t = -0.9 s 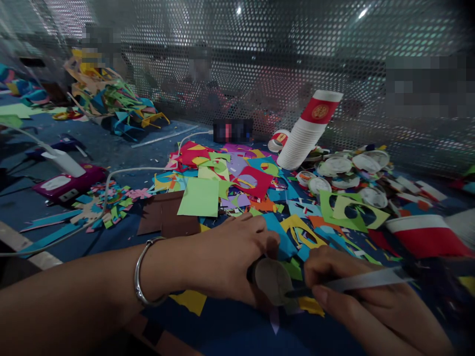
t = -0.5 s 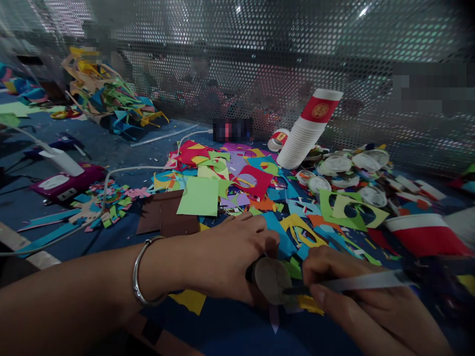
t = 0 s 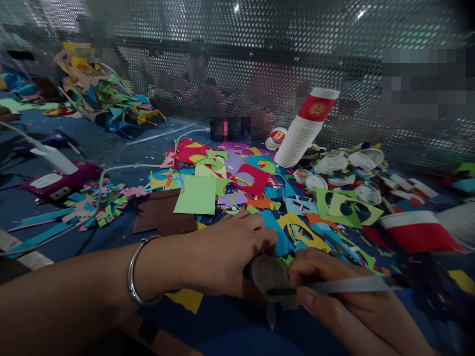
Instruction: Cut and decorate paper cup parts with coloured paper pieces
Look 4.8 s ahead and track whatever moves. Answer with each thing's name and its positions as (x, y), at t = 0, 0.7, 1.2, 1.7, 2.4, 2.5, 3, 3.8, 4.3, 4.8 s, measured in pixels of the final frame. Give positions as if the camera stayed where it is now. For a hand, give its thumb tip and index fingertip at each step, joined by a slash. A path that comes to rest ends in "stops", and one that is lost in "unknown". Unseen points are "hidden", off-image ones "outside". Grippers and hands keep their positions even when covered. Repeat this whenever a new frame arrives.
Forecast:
clear pen with black ends: (341, 286) (336, 278) (334, 272) (327, 277) (330, 276) (331, 277) (334, 269) (336, 276) (336, 269) (334, 271)
right hand: (299, 281)/(295, 297) (302, 275)/(300, 295) (296, 269)/(293, 287) (292, 272)/(284, 288) (295, 272)/(290, 291) (296, 275)/(291, 293) (297, 262)/(291, 272) (296, 270)/(289, 277) (298, 263)/(293, 275) (296, 263)/(290, 263)

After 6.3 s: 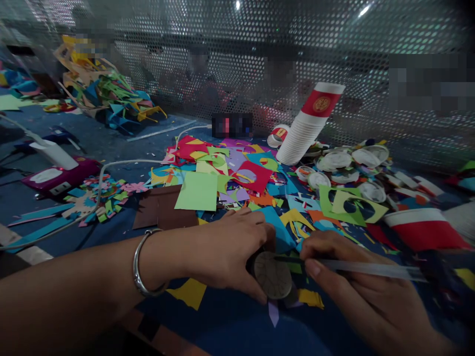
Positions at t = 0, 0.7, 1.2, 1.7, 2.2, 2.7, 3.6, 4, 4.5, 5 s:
clear pen with black ends: (353, 267) (356, 285) (353, 281) (360, 283) (358, 284) (363, 285) (362, 295) (368, 290) (356, 284) (359, 288)
left hand: (273, 311)/(271, 258) (272, 305)/(269, 259) (269, 302)/(269, 259) (272, 302)/(269, 261) (269, 302)/(269, 260) (270, 305)/(269, 260) (274, 309)/(269, 260) stops
right hand: (311, 257)/(302, 259) (308, 270)/(302, 273) (309, 267)/(302, 270) (314, 270)/(308, 273) (311, 270)/(306, 273) (318, 275)/(313, 277) (309, 286)/(304, 284) (316, 275)/(311, 277) (311, 272)/(307, 280) (307, 274)/(301, 275)

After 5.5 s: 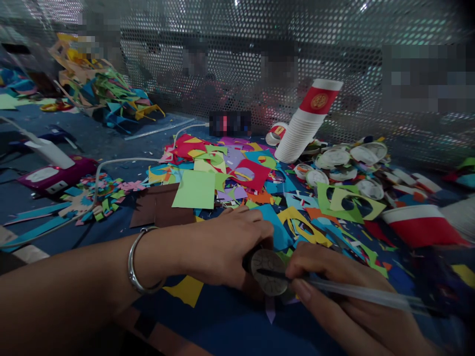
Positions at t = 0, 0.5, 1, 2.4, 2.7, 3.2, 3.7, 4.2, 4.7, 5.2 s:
clear pen with black ends: (345, 290) (356, 298) (355, 287) (350, 278) (368, 290) (323, 260) (340, 260) (341, 264) (333, 272) (336, 272)
left hand: (264, 300)/(267, 257) (266, 306)/(269, 256) (266, 309)/(265, 257) (263, 304)/(265, 258) (265, 309)/(266, 261) (263, 305)/(264, 259) (267, 306)/(266, 259) (265, 306)/(263, 261) (267, 309)/(261, 262) (269, 310)/(264, 262)
right hand: (299, 279)/(293, 282) (298, 277)/(287, 270) (307, 273)/(305, 287) (299, 259)/(292, 263) (306, 271)/(303, 282) (292, 262)/(289, 284) (298, 254)/(295, 277) (297, 254)/(287, 265) (295, 265)/(286, 283) (303, 268)/(301, 290)

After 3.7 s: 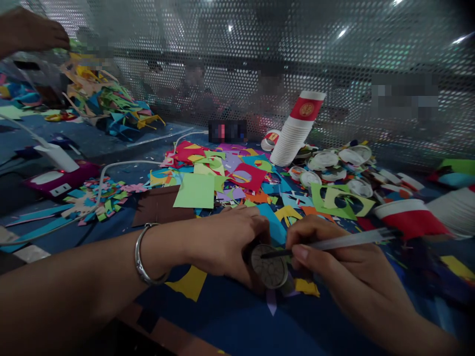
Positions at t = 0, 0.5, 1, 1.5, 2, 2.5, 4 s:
round paper cup base: (269, 266) (269, 265) (268, 266) (269, 266) (268, 265) (269, 266) (274, 229)
clear pen with black ends: (332, 244) (333, 248) (327, 255) (330, 256) (336, 247) (336, 242) (397, 243)
left hand: (268, 296)/(266, 253) (267, 296)/(262, 255) (269, 299)/(261, 255) (270, 300)/(263, 255) (268, 300)/(266, 253) (267, 301)/(267, 250) (272, 252)/(274, 213)
right hand: (295, 242)/(293, 265) (294, 243)/(285, 254) (292, 252)/(285, 271) (300, 255)/(299, 276) (304, 247)/(304, 269) (304, 241)/(299, 259) (332, 215)/(318, 208)

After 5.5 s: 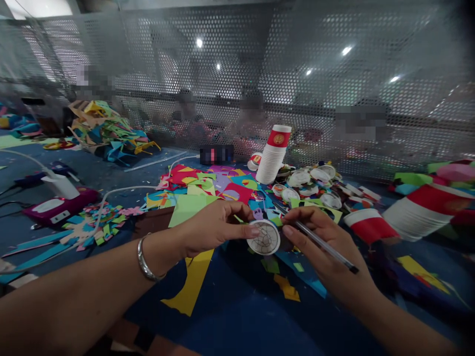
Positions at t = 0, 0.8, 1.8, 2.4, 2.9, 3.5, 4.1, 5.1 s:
round paper cup base: (263, 237) (250, 201) (258, 217) (260, 220) (260, 216) (262, 219) (265, 224) (263, 235)
clear pen with black ends: (315, 238) (311, 246) (319, 244) (319, 246) (317, 244) (314, 243) (315, 246) (314, 248)
left hand: (265, 232)/(258, 226) (248, 188)/(247, 193) (267, 216)/(257, 211) (269, 218)/(257, 214) (264, 214)/(253, 209) (263, 212)/(258, 213) (265, 216)/(253, 218) (264, 219)/(252, 225)
right hand: (283, 225)/(287, 220) (276, 232)/(278, 227) (277, 229)/(281, 222) (276, 229)/(281, 223) (282, 223)/(276, 232) (277, 228)/(275, 236) (277, 231)/(280, 244) (276, 234)/(276, 246)

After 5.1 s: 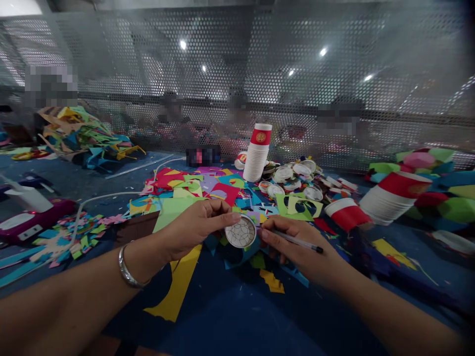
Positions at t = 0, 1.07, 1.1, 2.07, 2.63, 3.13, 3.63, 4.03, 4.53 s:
round paper cup base: (240, 231) (302, 163) stops
clear pen with black ends: (292, 239) (338, 159) (336, 159) (366, 225) (405, 311) (431, 317) stops
dark-handled scissors: hidden (317, 255) (317, 255) (317, 255) (317, 255) (317, 255) (317, 255) (317, 255) (319, 241)
dark blue glue gun: (380, 263) (380, 263) (380, 263) (380, 258) (380, 256) (395, 257) (395, 251) hidden hidden
left hand: (245, 216)/(235, 223) (230, 199)/(226, 198) (230, 199)/(226, 198) (240, 213)/(233, 210) (241, 221)/(238, 215) (243, 227)/(239, 220) (244, 232)/(241, 225) (244, 235)/(240, 230) (234, 228)/(237, 227)
right hand: (258, 230)/(260, 242) (314, 159)/(312, 161) (313, 158)/(311, 161) unknown

